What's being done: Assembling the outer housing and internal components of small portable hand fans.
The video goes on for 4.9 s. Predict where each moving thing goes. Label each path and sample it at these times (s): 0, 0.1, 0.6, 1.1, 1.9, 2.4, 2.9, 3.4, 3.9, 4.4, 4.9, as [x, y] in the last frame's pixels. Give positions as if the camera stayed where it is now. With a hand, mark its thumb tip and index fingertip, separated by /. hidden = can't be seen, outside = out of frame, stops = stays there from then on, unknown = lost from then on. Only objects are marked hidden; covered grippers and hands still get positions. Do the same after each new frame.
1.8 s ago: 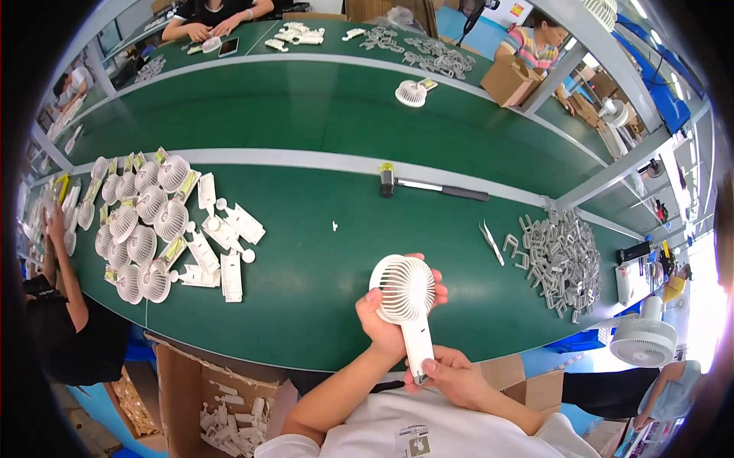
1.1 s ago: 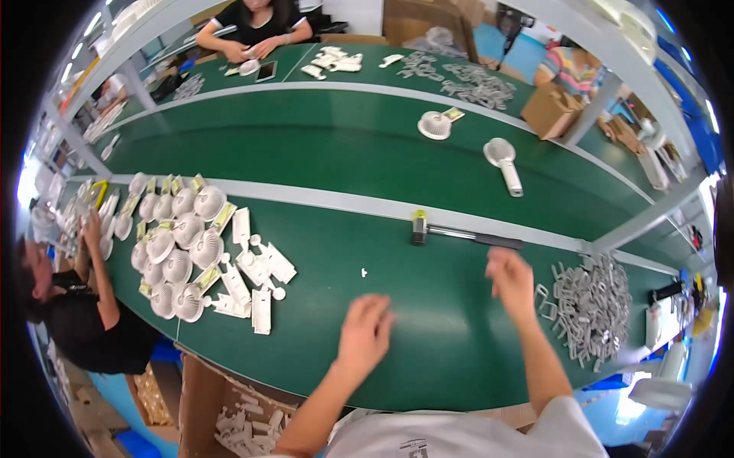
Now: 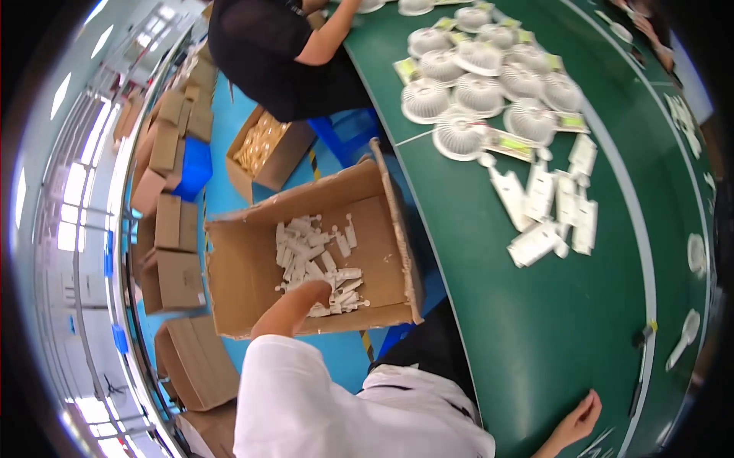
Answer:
bunch of white plastic handle covers: hidden hidden [353, 299] [356, 286] [544, 139] [573, 211] hidden hidden hidden hidden hidden
bunch of white plastic handle covers: hidden hidden hidden hidden hidden hidden hidden hidden [347, 310] [367, 302] [348, 253]
left hand: [321, 308]/[319, 296] [336, 297]/[331, 276] [366, 314]/[364, 283] [354, 293]/[350, 274] [538, 179]/[532, 113] [386, 151]/[382, 130] [331, 302]/[324, 267] [343, 301]/[342, 287] [343, 316]/[346, 297] [375, 297]/[367, 296] [349, 262]/[341, 248]
right hand: [589, 395]/[589, 389] [567, 391]/[569, 386] [541, 373]/[543, 380] [532, 361]/[532, 367] [514, 345]/[517, 348] [510, 349]/[511, 352] [482, 315]/[485, 327] [485, 313]/[487, 329] [481, 311]/[482, 325] [477, 310]/[478, 325] [475, 313]/[475, 328]

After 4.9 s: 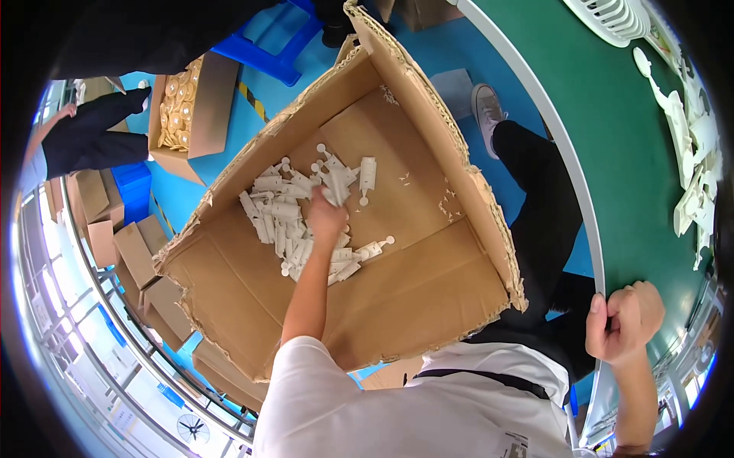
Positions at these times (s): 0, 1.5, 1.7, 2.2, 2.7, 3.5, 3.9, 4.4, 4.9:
bunch of white plastic handle covers: [335, 192] [376, 177] [385, 144] [329, 181] [302, 210] [338, 224] [313, 199] hidden [685, 117]
left hand: [342, 204]/[323, 190] [377, 192]/[369, 175] [393, 153]/[383, 140] [332, 188]/[318, 173] [323, 206]/[306, 201] [315, 216]/[298, 217] [345, 230]/[305, 195] unknown
right hand: [605, 290]/[613, 318] [591, 289]/[605, 314] [592, 290]/[607, 316] [597, 297]/[609, 323] [590, 293]/[603, 318] [573, 309]/[591, 334] [570, 281]/[583, 294] [562, 275]/[577, 274] [567, 270]/[584, 277]

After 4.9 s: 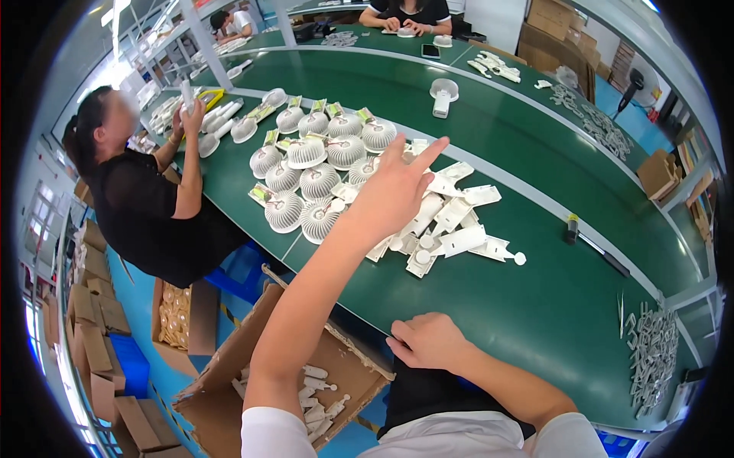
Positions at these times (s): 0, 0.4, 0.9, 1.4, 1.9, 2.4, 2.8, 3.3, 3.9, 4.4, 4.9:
bunch of white plastic handle covers: hidden hidden hidden hidden [313, 400] [260, 386] [230, 294] [402, 187] [396, 219] hidden hidden
bunch of white plastic handle covers: hidden hidden hidden hidden hidden hidden hidden hidden hidden [338, 395] [324, 358]
left hand: [428, 183]/[440, 143] [412, 158]/[412, 113] [294, 395]/[279, 392] [302, 419]/[278, 432] [324, 404]/[299, 402] [262, 395]/[252, 387] [225, 308]/[211, 287] [413, 178]/[384, 149] [292, 373]/[285, 369] [353, 404]/[331, 386] [327, 372]/[317, 351]
right hand: [391, 341]/[407, 338] [392, 341]/[409, 341] [414, 326]/[429, 332] [421, 327]/[433, 332] [407, 327]/[422, 330] [397, 331]/[412, 330] [388, 333]/[402, 328] [384, 337]/[400, 331] [398, 337]/[412, 339] [410, 338]/[419, 343] [407, 339]/[416, 343]

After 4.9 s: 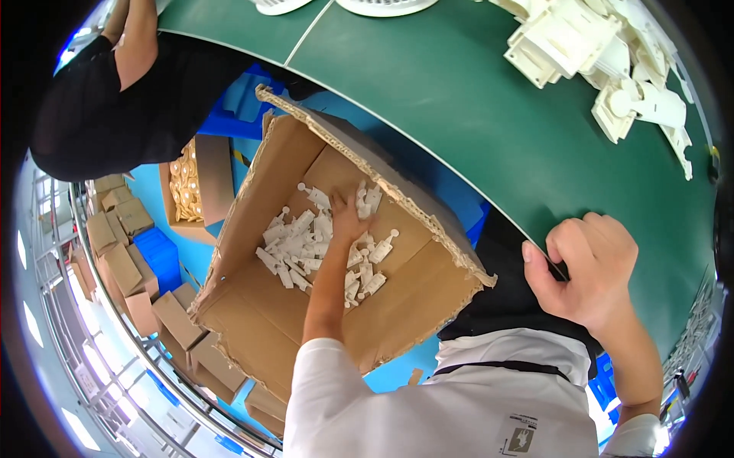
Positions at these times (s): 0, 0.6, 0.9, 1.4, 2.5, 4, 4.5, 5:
bunch of white plastic handle covers: [366, 202] [381, 249] [360, 218] hidden [270, 224] hidden hidden hidden
left hand: [370, 220]/[357, 193] [382, 256]/[366, 237] [375, 224]/[355, 216] [605, 204]/[597, 177] [302, 226]/[241, 205] unknown
right hand: [540, 238]/[564, 261] [529, 242]/[554, 264] [522, 235]/[550, 255] [466, 233]/[486, 209] [478, 230]/[495, 211] [491, 241]/[503, 229] [519, 250]/[528, 242] [601, 304]/[605, 294]

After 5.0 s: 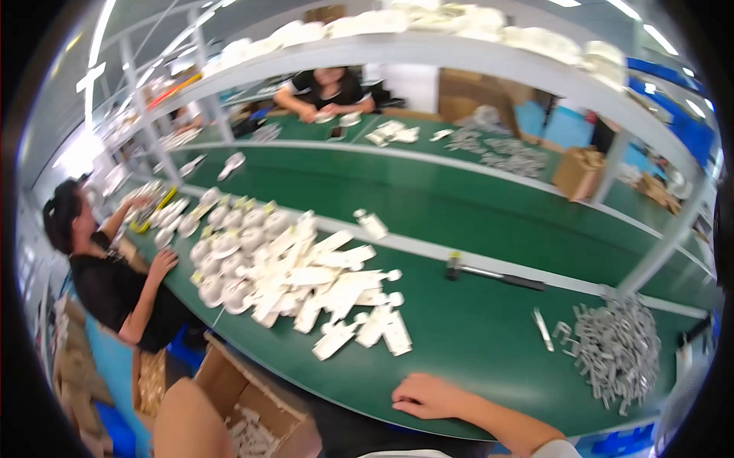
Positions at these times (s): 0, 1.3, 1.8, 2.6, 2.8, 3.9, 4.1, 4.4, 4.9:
white fan body with green battery: hidden [258, 216] [268, 216] [441, 391] [445, 391] [441, 393] [436, 386] stops
gray U-shaped plastic clip: hidden hidden hidden [567, 355] [533, 371] [483, 407] [463, 422] stops
white handle cover with round cap: hidden hidden hidden [391, 332] [391, 332] [391, 332] [391, 332] [376, 311] [516, 378]
left hand: [150, 292]/[132, 249] [326, 208]/[308, 214] [285, 220]/[265, 211] [434, 409]/[438, 370] [444, 409]/[440, 367] [454, 406]/[442, 373] [440, 378]/[415, 347] [396, 334]/[385, 316] [439, 405]/[437, 382]
right hand: [393, 408]/[397, 402] [407, 411]/[411, 403] [397, 411]/[401, 404] [557, 363]/[563, 350] [522, 394]/[527, 385] [470, 428]/[478, 402] [470, 429]/[487, 393] [484, 416]/[498, 391] [482, 390]/[489, 381]

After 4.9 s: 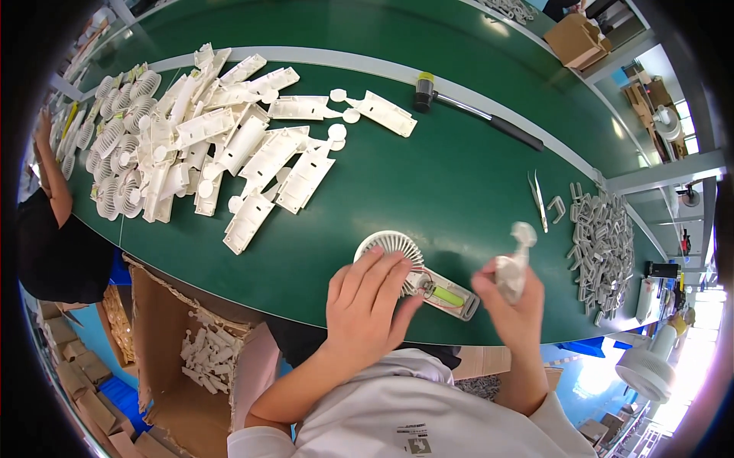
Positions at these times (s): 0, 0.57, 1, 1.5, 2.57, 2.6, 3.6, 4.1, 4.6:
white handle cover with round cap: [513, 269] [460, 268] [465, 266] [443, 228] [427, 231] [438, 226] [442, 287] [437, 291] [434, 295]
left hand: [413, 303]/[411, 274] [419, 290]/[421, 263] [405, 298]/[430, 271] [410, 309]/[437, 284] [417, 305]/[435, 284] [418, 304]/[435, 282] [413, 332]/[409, 306] [417, 301]/[433, 279] [414, 300]/[432, 281]
right hand: [471, 282]/[478, 269] [438, 290]/[442, 280] [443, 287]/[446, 276] [427, 260]/[441, 239] [436, 262]/[430, 213] [440, 260]/[434, 203] [436, 322]/[430, 266] [438, 312]/[447, 280] [436, 312]/[441, 283]

